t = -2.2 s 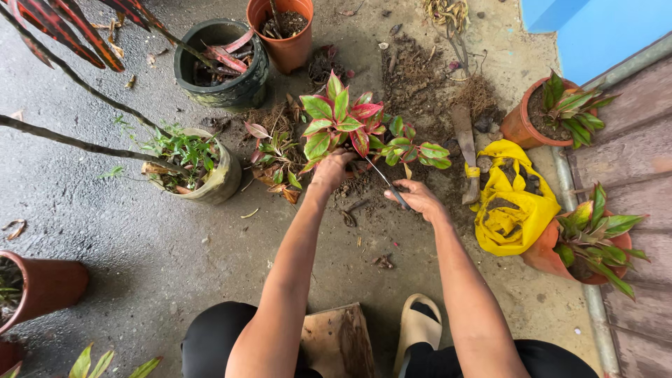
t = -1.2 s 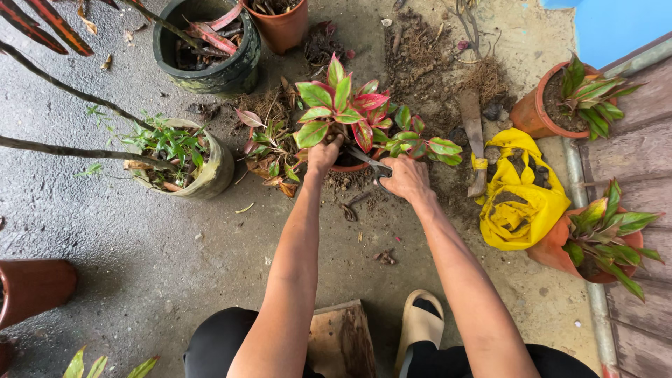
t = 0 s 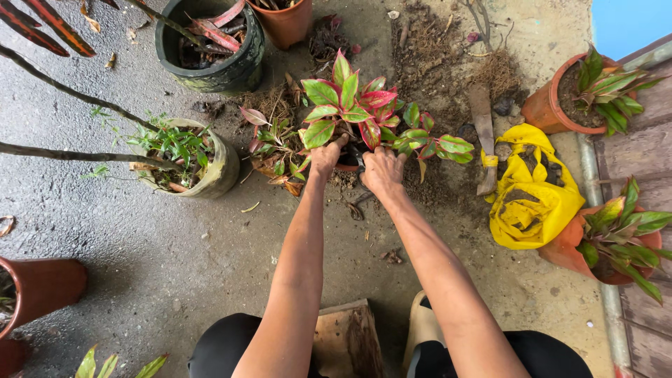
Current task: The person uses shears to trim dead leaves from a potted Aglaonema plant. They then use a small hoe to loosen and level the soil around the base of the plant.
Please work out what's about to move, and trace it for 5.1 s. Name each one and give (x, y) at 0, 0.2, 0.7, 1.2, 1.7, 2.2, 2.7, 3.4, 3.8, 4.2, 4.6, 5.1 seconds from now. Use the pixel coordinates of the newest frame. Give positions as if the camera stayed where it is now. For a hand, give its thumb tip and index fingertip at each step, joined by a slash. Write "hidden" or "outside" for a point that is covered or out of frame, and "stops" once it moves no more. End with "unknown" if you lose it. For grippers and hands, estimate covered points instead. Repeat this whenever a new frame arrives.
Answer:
black-handled metal shears: (360, 163) (363, 164) (374, 169) (376, 169) (389, 177) (388, 179) (387, 186) (385, 197) (394, 191) (391, 196) (376, 178) (387, 176)
left hand: (346, 137)/(332, 124) (341, 131)/(333, 121) (342, 167)/(344, 161) (306, 163)/(297, 149) (357, 167)/(353, 163) (330, 158)/(329, 136) (336, 149)/(331, 132) (312, 155)/(296, 139) (372, 164)/(368, 156) (391, 128)/(390, 122) (334, 131)/(332, 121) (335, 137)/(334, 127)
right hand: (369, 176)/(368, 163) (368, 177)/(371, 164) (377, 183)/(382, 165) (374, 186)/(383, 170) (385, 190)/(391, 171) (389, 200)/(394, 178) (380, 203)/(386, 184) (380, 214)/(383, 192) (386, 208)/(397, 187) (382, 210)/(393, 185) (370, 193)/(377, 172) (381, 174)/(382, 170)

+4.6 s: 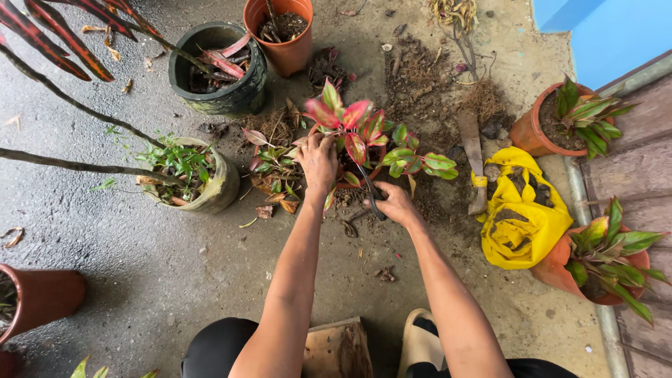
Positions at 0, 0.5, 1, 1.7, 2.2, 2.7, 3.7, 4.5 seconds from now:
black-handled metal shears: (372, 191) (383, 189) (372, 179) (417, 194) (427, 175) (428, 123) (398, 145) (391, 164)
left hand: (333, 146)/(331, 138) (334, 151)/(333, 142) (392, 188)/(388, 187) (357, 175)/(326, 180) (360, 179)/(332, 189) (350, 173)/(327, 171) (334, 168)/(319, 159) (354, 178)/(361, 189)
right hand: (366, 204)/(373, 185) (377, 186)/(378, 184) (391, 208)/(391, 191) (410, 187)/(414, 190) (439, 157)/(430, 159) (417, 138)/(413, 138) (391, 140)/(381, 142) (382, 156)/(385, 166)

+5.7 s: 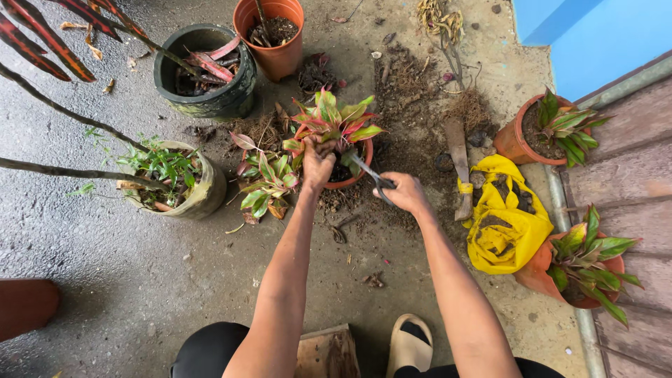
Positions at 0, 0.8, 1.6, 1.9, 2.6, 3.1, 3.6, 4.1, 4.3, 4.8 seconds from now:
black-handled metal shears: (375, 177) (395, 183) (379, 166) (372, 161) (399, 159) (402, 161) (383, 167) (382, 153) (386, 154) (389, 155)
left hand: (332, 151)/(324, 138) (348, 195)/(347, 179) (348, 163)/(355, 148) (339, 151)/(349, 146) (349, 163)/(357, 155) (353, 184)/(366, 182) (360, 191)/(355, 190) (334, 148)/(347, 149) (348, 140)/(362, 144) (389, 190)/(387, 187)
right hand: (376, 194)/(381, 178) (394, 198)/(401, 183) (400, 172)/(392, 167) (390, 172)/(385, 164) (411, 170)/(406, 153) (416, 173)/(408, 157) (397, 179)/(388, 160) (390, 168)/(389, 148) (392, 171)/(392, 150) (395, 171)/(394, 148)

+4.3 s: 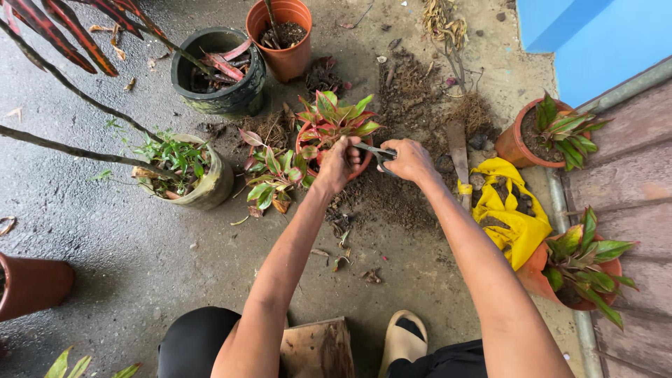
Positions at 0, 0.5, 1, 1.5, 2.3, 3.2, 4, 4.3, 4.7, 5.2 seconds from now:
black-handled metal shears: (377, 151) (380, 153) (379, 158) (373, 159) (363, 162) (354, 158) (365, 161) (364, 173) (348, 174) (349, 175)
left hand: (342, 137)/(355, 142) (380, 187)/(379, 185) (342, 194)/(344, 191) (332, 166)/(333, 160) (354, 199)/(348, 197) (314, 159)/(315, 135) (320, 186)/(331, 181) (308, 157)/(311, 151) (306, 153)/(315, 137) (307, 159)/(315, 138)
right hand: (382, 168)/(383, 148) (385, 167)/(385, 146) (389, 173)/(386, 153) (378, 173)/(377, 153) (367, 176)/(366, 157) (356, 173)/(359, 156) (371, 176)/(372, 158) (369, 188)/(370, 171) (350, 185)/(349, 167) (333, 168)/(338, 172)

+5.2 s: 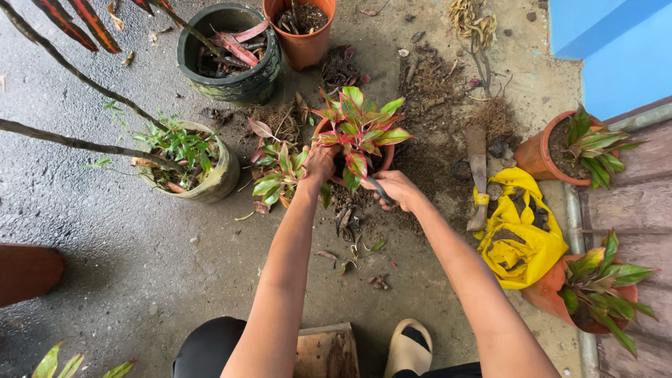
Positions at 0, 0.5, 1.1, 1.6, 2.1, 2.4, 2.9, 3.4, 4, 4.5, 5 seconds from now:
black-handled metal shears: (378, 189) (380, 186) (378, 176) (372, 169) (371, 165) (373, 165) (384, 180) (396, 188) (397, 188) (410, 189) (413, 191)
leafy Aglaonema stem: (280, 177) (280, 177) (285, 184) (285, 189) (283, 190) (282, 189) (281, 185) (347, 251) stops
left hand: (328, 162)/(339, 141) (330, 163)/(342, 158) (332, 164)/(349, 153) (336, 164)/(349, 154) (337, 164)/(350, 154) (335, 164)/(350, 153) (336, 178)/(344, 174) (353, 182)/(347, 173) (341, 174)/(341, 164) (383, 210)/(388, 201) (361, 196)/(356, 192)
right hand: (363, 181)/(365, 184) (369, 173)/(369, 181) (390, 190)/(385, 172) (383, 176)/(376, 164) (385, 172)/(375, 164) (385, 180)/(378, 169) (389, 197)/(390, 171) (394, 208)/(404, 180) (402, 208)/(404, 187) (422, 203)/(419, 184) (421, 208)/(421, 189)

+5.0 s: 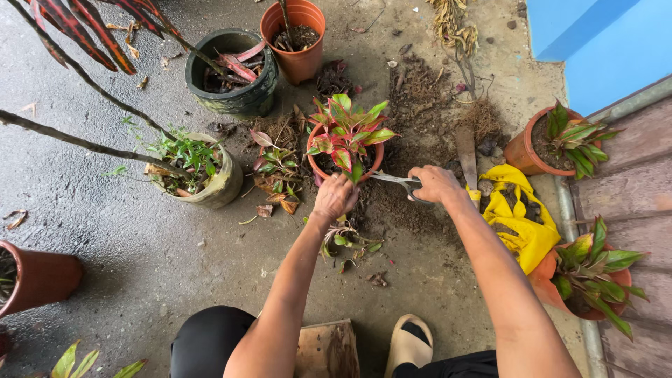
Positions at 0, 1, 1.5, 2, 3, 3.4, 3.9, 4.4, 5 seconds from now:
black-handled metal shears: (404, 182) (396, 160) (396, 165) (376, 182) (382, 185) (387, 184) (405, 188) (380, 181) (381, 192)
left hand: (356, 189)/(351, 186) (381, 169)/(380, 154) (344, 170)/(338, 166) (303, 168)/(297, 171) (337, 169)/(333, 166) (341, 180)/(337, 172) (354, 164)/(349, 158) (352, 165)/(345, 154) (344, 166)/(341, 152)
right hand: (413, 197)/(412, 180) (403, 174)/(407, 158) (404, 179)/(404, 159) (381, 193)/(380, 175) (380, 199)/(388, 184) (384, 198)/(395, 185) (398, 193)/(405, 192) (375, 188)/(385, 186) (373, 198)/(383, 196)

